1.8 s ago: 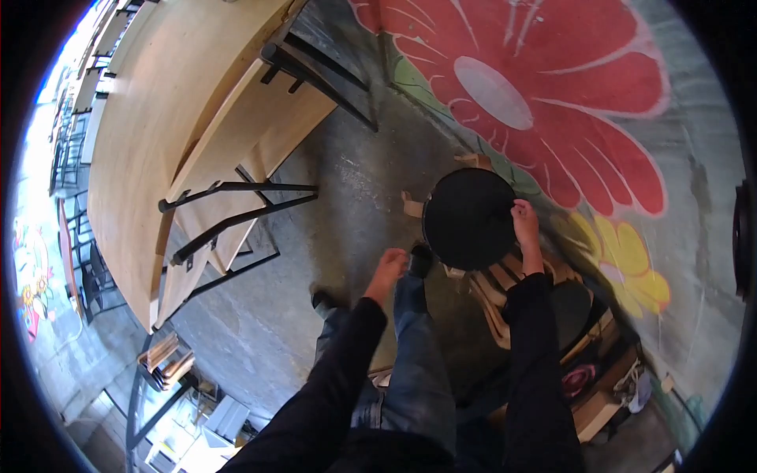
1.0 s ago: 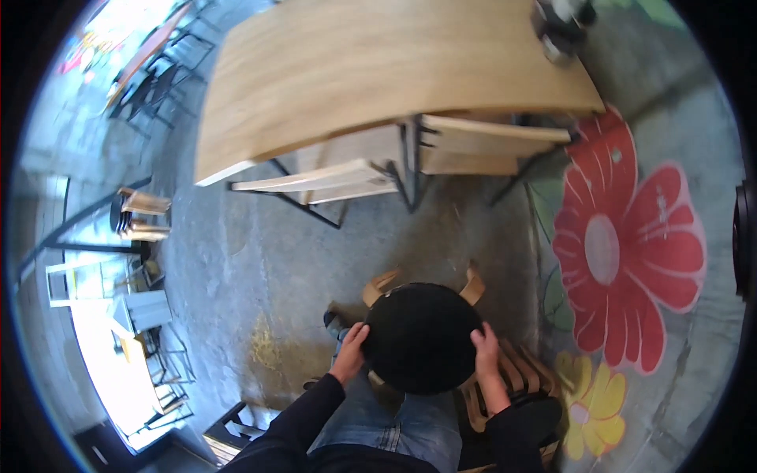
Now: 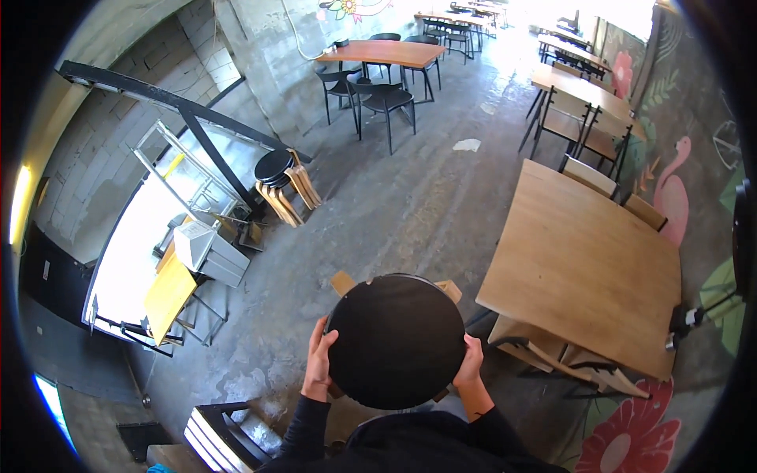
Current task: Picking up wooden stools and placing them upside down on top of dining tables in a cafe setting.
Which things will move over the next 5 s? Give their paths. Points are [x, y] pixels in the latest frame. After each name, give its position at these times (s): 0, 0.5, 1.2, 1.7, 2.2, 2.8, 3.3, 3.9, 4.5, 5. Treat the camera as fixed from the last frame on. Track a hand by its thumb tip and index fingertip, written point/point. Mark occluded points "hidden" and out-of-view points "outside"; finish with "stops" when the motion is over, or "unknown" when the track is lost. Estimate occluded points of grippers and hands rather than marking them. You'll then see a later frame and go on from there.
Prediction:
wooden stool with round black seat: [395, 341] [379, 229] [465, 122] [485, 94] [487, 68] [501, 55] [508, 47] [511, 37] [510, 30] [517, 26]
left hand: [334, 333]/[331, 315] [318, 238]/[311, 233] [431, 100]/[433, 97] [453, 72]/[456, 71] [462, 56]/[463, 55] [480, 45]/[479, 45] [491, 38]/[490, 38] [496, 29]/[497, 31] [496, 25]/[497, 27] [505, 20]/[506, 23]
right hand: [465, 336]/[447, 325] [434, 218]/[421, 209] [504, 144]/[497, 140] [523, 114]/[513, 113] [518, 80]/[511, 80] [524, 62]/[518, 63] [529, 54]/[525, 56] [528, 43]/[526, 45] [524, 33]/[522, 34] [530, 30]/[528, 31]

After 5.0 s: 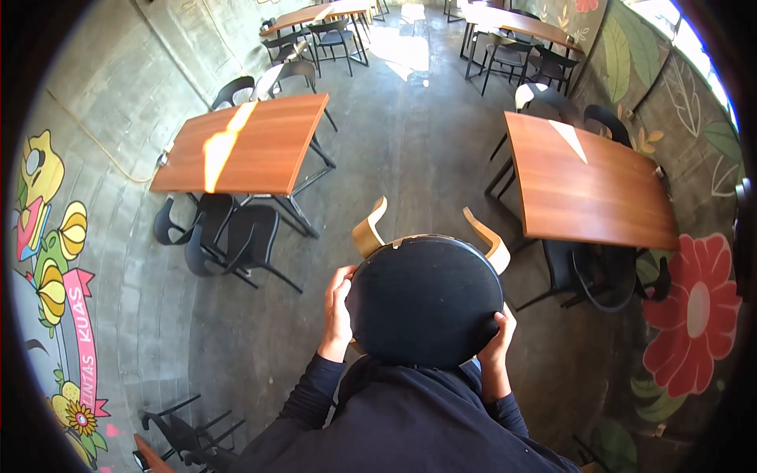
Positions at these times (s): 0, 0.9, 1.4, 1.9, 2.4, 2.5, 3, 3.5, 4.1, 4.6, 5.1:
wooden stool with round black seat: [425, 300] [444, 76] [446, 40] [429, 18] [434, 3] outside outside outside outside stops
left hand: [345, 281]/[359, 270] [397, 73]/[399, 76] [412, 38]/[411, 39] [399, 23]/[399, 25] [412, 1]/[415, 3] outside outside outside outside outside outside
right hand: [498, 314]/[485, 298] [488, 90]/[483, 91] [477, 51]/[474, 53] [453, 22]/[451, 24] [452, 12]/[455, 12] [451, 4]/[454, 4] outside outside outside outside outside

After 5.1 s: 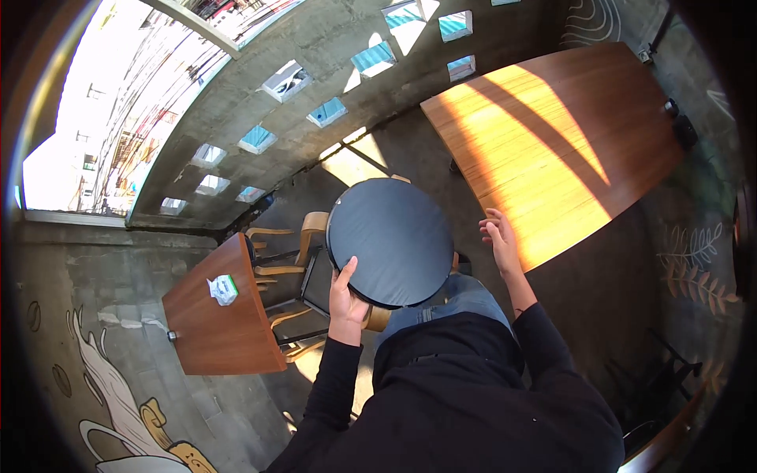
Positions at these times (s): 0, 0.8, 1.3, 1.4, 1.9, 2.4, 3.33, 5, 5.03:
wooden stool with round black seat: [389, 242] [397, 101] [469, 79] [483, 82] [515, 112] [516, 114] hidden hidden hidden
left hand: [354, 261]/[351, 246] [379, 107]/[379, 112] [451, 83]/[454, 88] [466, 86]/[469, 91] [498, 120]/[501, 123] [477, 124]/[477, 120] [419, 216]/[422, 216] outside outside
right hand: [488, 223]/[487, 210] [483, 163]/[494, 147] [476, 180]/[491, 168] [472, 184]/[488, 175] [464, 191]/[482, 180] [474, 172]/[487, 161] [409, 259]/[421, 254] outside outside

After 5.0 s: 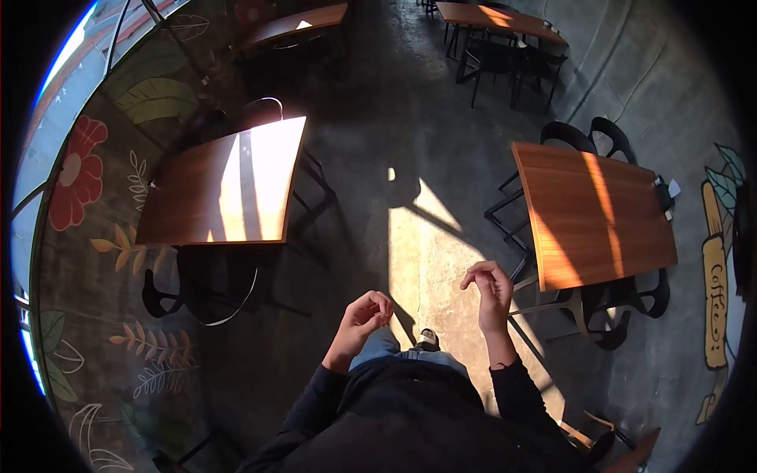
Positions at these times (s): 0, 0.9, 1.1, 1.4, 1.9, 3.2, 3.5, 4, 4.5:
left hand: [388, 317]/[384, 315] [372, 60]/[373, 62] [370, 51]/[372, 52] [359, 42]/[361, 43] [391, 8]/[393, 9] outside outside outside outside
right hand: [477, 274]/[467, 274] [440, 95]/[436, 96] [434, 62]/[430, 62] [405, 31]/[401, 33] [411, 13]/[409, 15] outside outside outside outside

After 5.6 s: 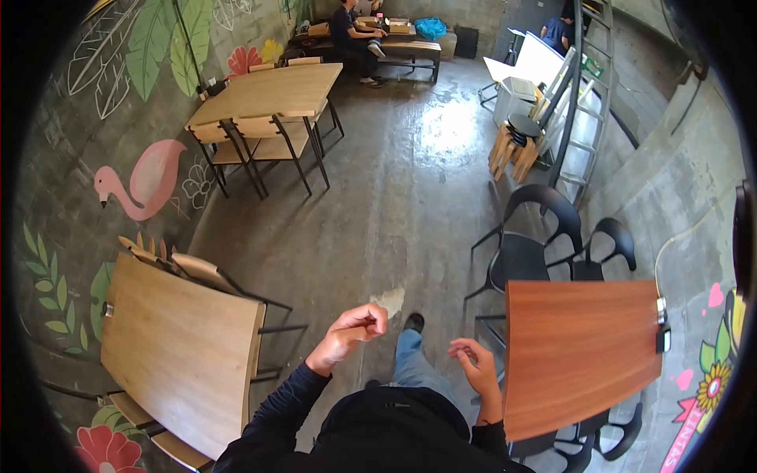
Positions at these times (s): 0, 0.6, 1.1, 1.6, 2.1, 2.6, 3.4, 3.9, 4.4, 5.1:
left hand: [367, 341]/[378, 330] [333, 211]/[330, 197] [320, 119]/[318, 113] [340, 80]/[337, 77] [332, 73]/[328, 72] [324, 32]/[322, 32] [310, 35]/[308, 36] [300, 47]/[299, 47] [302, 65]/[303, 66] [292, 55]/[293, 62]
right hand: [458, 353]/[452, 345] [373, 143]/[365, 143] [354, 113]/[346, 117] [349, 76]/[343, 80] [335, 64]/[332, 67] [327, 33]/[322, 39] [311, 31]/[309, 34] [300, 46]/[299, 47] [299, 59]/[297, 58] [295, 46]/[294, 49]

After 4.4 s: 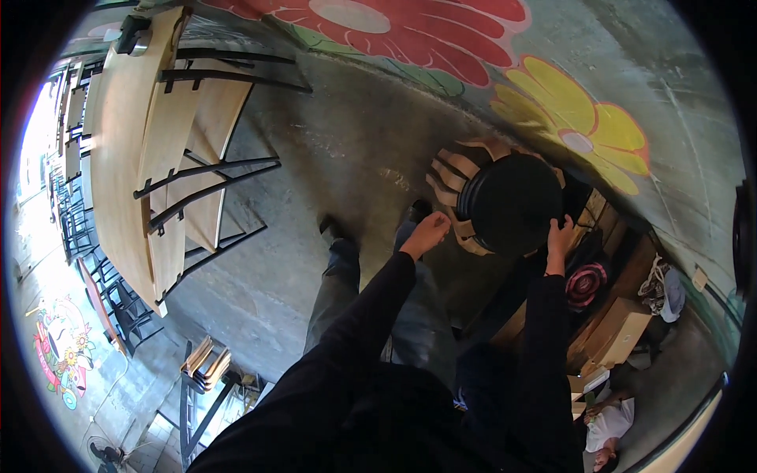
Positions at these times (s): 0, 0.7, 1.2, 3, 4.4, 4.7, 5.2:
wooden stool with round black seat: [516, 205] [524, 222] [394, 279] [149, 364] [85, 282] [71, 265] [62, 236]
left hand: [448, 225]/[450, 225] [475, 213]/[462, 202] [326, 276]/[330, 256] [168, 393]/[165, 383] [94, 306]/[93, 300] [74, 283]/[75, 280] [62, 254]/[63, 251]
right hand: [554, 219]/[566, 214] [584, 237]/[578, 227] [513, 286]/[498, 235] [130, 343]/[132, 339] [79, 267]/[80, 264] [64, 250]/[66, 247] [59, 219]/[61, 213]

